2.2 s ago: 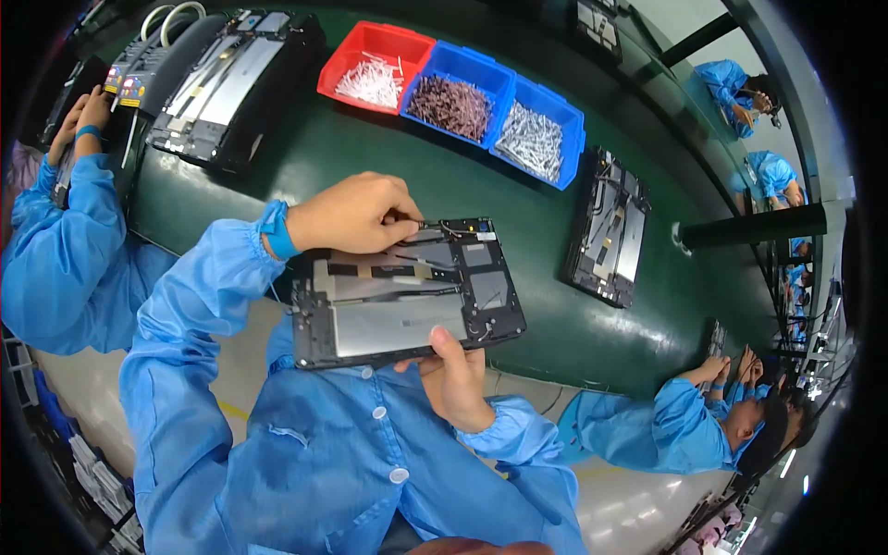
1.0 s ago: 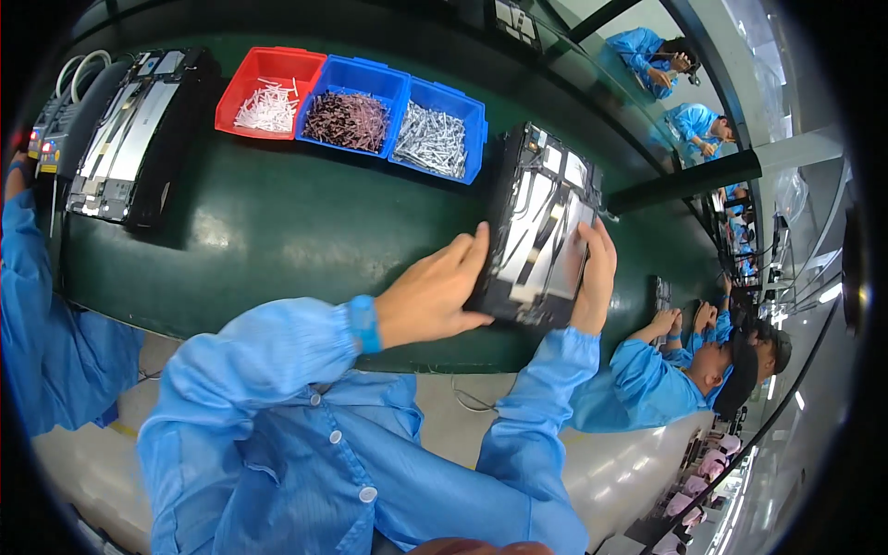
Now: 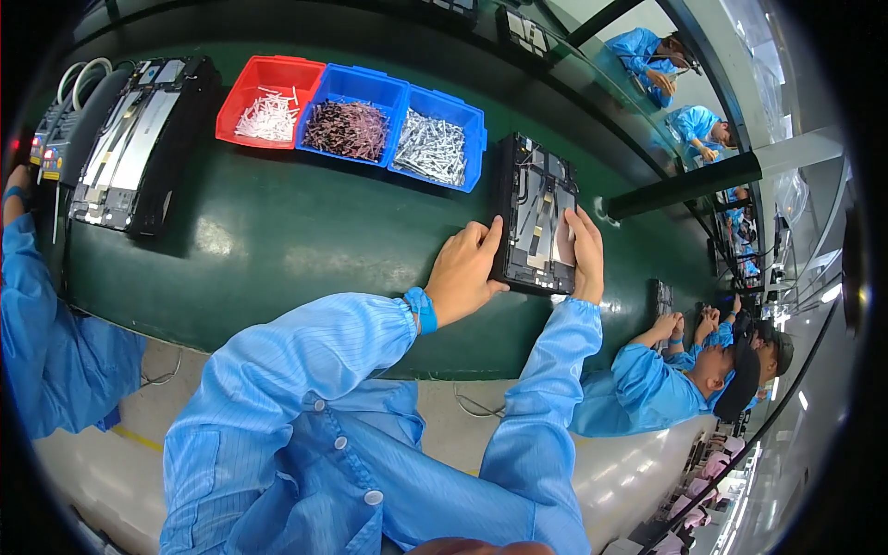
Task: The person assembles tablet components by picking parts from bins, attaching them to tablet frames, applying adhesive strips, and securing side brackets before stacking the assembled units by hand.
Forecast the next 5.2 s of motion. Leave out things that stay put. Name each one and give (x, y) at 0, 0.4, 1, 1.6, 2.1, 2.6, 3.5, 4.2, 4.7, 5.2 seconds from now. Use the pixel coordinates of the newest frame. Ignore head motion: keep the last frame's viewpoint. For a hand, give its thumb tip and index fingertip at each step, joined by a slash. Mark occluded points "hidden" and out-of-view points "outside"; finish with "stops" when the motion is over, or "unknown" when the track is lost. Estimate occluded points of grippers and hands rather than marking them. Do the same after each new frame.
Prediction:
left hand: (504, 289)/(500, 219) (507, 285)/(503, 223) (470, 253)/(469, 208) (365, 168)/(377, 154) (379, 261)/(398, 255) (381, 273)/(404, 267) (389, 241)/(396, 232) stops
right hand: (570, 211)/(568, 204) (588, 221)/(579, 217) (625, 238)/(611, 236) (371, 268)/(387, 279) (408, 239)/(392, 241) (404, 242)/(398, 245) (403, 244)/(406, 239) stops

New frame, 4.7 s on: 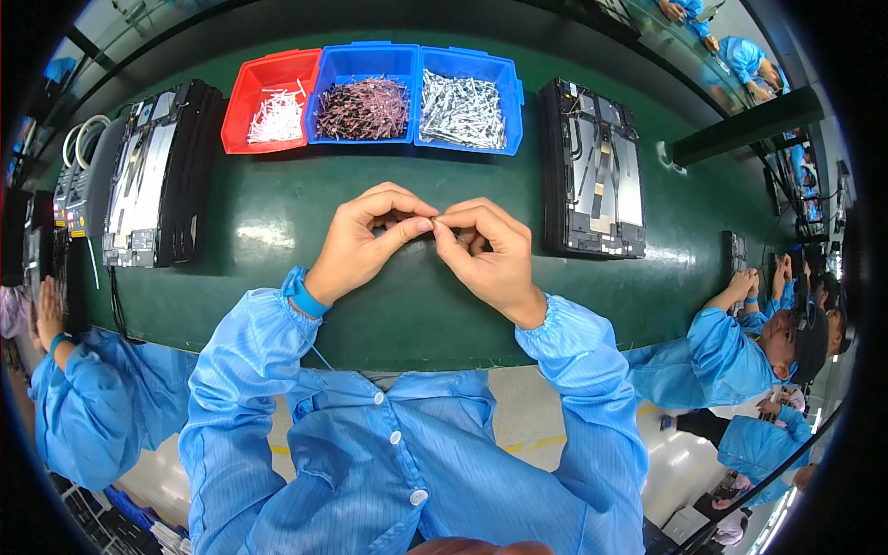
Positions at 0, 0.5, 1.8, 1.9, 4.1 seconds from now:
thin dark adhesive strip: (434, 219) (431, 221) (412, 194) stops
left hand: (422, 227)/(429, 215) (422, 226)/(423, 217) (388, 193)/(384, 191) stops
right hand: (439, 229)/(444, 223) (437, 232)/(443, 224) (444, 198)/(443, 209) stops

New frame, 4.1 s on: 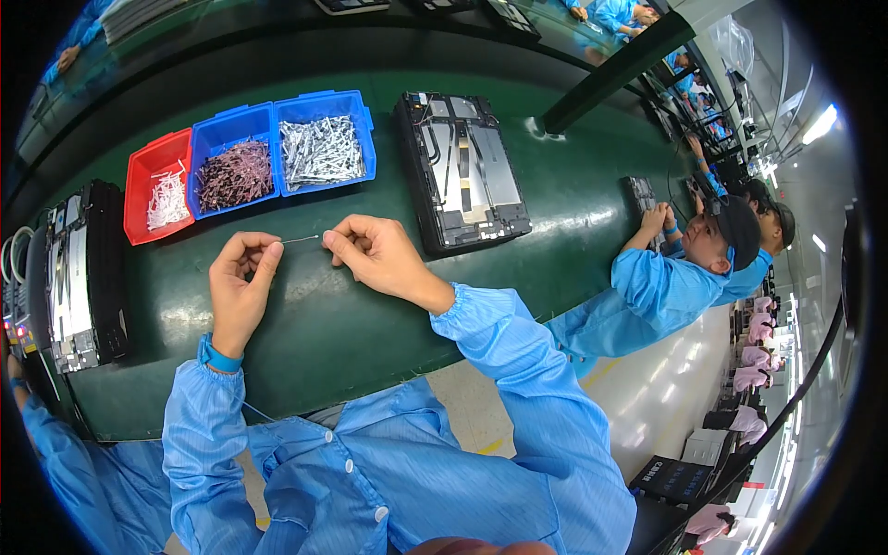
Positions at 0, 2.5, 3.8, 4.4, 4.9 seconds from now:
black tablet frame with silver panel: (71, 277) (71, 277) (351, 314) (330, 331) (329, 337)
thin dark adhesive strip: (298, 240) (296, 229) (226, 237) (258, 289) (291, 334)
left hand: (278, 246)/(275, 244) (280, 246)/(275, 245) (214, 262)/(212, 255) (304, 354)/(297, 344) (273, 335)/(270, 327)
right hand: (327, 238)/(330, 247) (328, 239)/(333, 247) (401, 369)/(431, 228) (364, 320)/(396, 271) (295, 357)/(285, 321)

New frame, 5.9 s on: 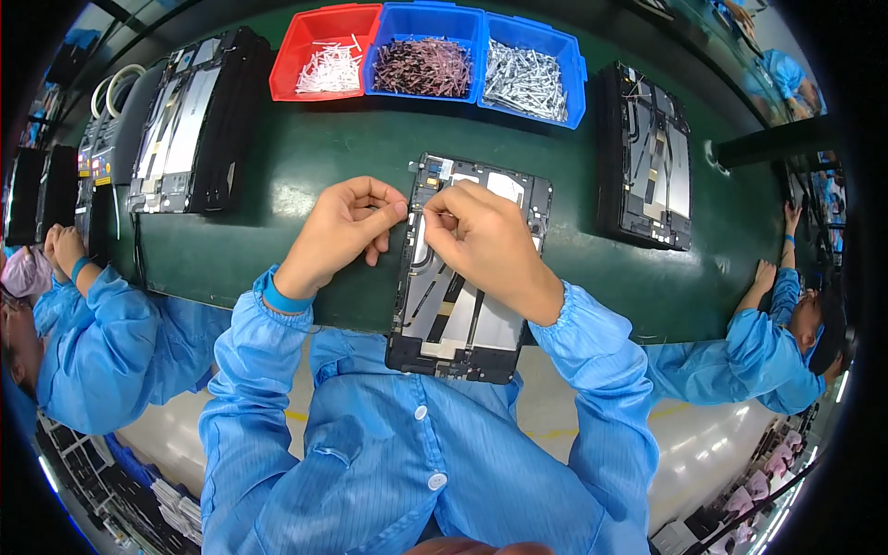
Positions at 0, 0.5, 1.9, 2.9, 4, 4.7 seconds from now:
left hand: (404, 208)/(403, 204) (406, 210)/(401, 212) (405, 211)/(400, 212) (426, 202)/(407, 202) (453, 202)/(446, 213) (423, 184)/(422, 191)
right hand: (433, 220)/(437, 216) (429, 225)/(436, 217) (434, 225)/(437, 218) (515, 89)/(513, 80) (458, 186)/(454, 183) (449, 211)/(452, 206)

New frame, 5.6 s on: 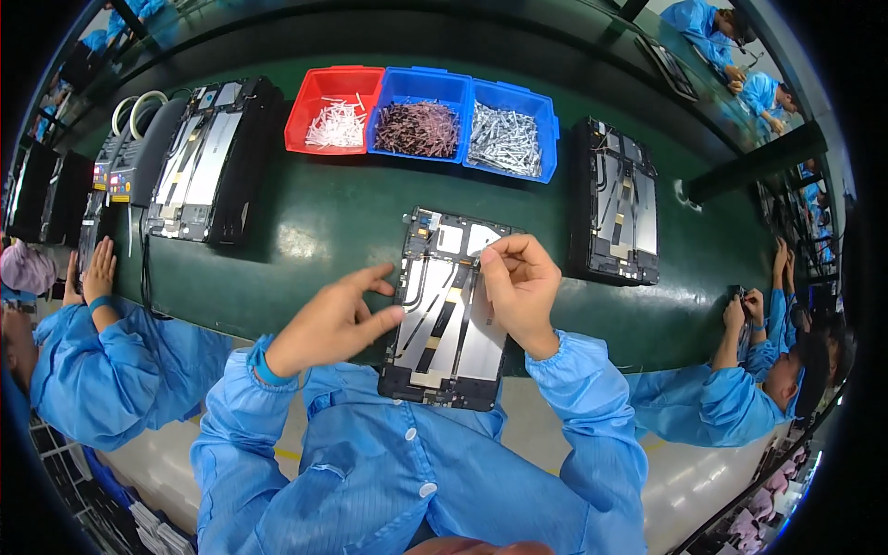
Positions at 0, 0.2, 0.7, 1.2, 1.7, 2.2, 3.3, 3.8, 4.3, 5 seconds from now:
black tablet frame with silver panel: (452, 308) (451, 308) (397, 213) (392, 201) (391, 204) (390, 205) (400, 211) (409, 209) (394, 228) (641, 194)
small silver side bracket: (480, 255) (484, 254) (566, 199) (408, 273) (405, 281) (405, 283) (420, 291) (432, 277) hidden hidden
left hand: (394, 304)/(384, 264) (422, 302)/(415, 271) (410, 282)/(398, 264) (391, 257)/(364, 208) (394, 256)/(363, 209) (393, 256)/(365, 207) (390, 259)/(385, 251) (398, 267)/(379, 207) (371, 260)/(380, 230) (416, 245)/(421, 237)
right hand: (485, 253)/(488, 251) (486, 254)/(491, 251) (575, 198)/(565, 201) (410, 280)/(417, 276) (410, 284)/(417, 277) (409, 285)/(420, 282) (424, 274)/(427, 265) (428, 309)/(432, 234) (525, 216)/(523, 168) (680, 197)/(668, 193)

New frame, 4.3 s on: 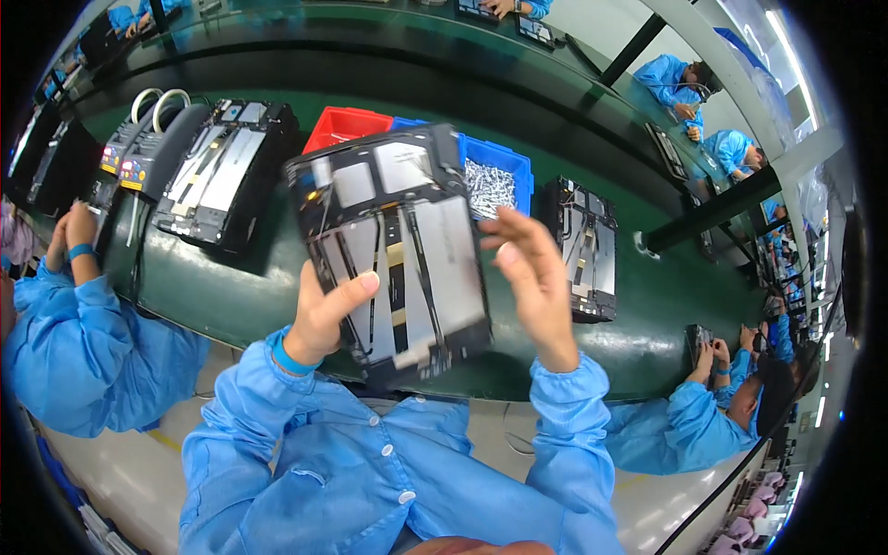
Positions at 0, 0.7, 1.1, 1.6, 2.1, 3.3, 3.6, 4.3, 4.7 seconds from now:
black tablet frame with silver panel: (393, 254) (603, 243) (599, 245) (591, 242) stops
left hand: (372, 278)/(379, 255) (402, 277)/(406, 271) (399, 282)/(404, 277) (407, 246)/(409, 237) (410, 206)/(413, 192) (417, 249)/(422, 235) (422, 267)/(429, 250) (428, 273)/(434, 253) (426, 270)/(433, 257)
right hand: (502, 251)/(502, 213) (638, 244)/(627, 242) (630, 245)/(622, 243) (506, 256)/(504, 250) (441, 248)/(441, 251) (441, 259)/(449, 240) (436, 271)/(439, 263) stops

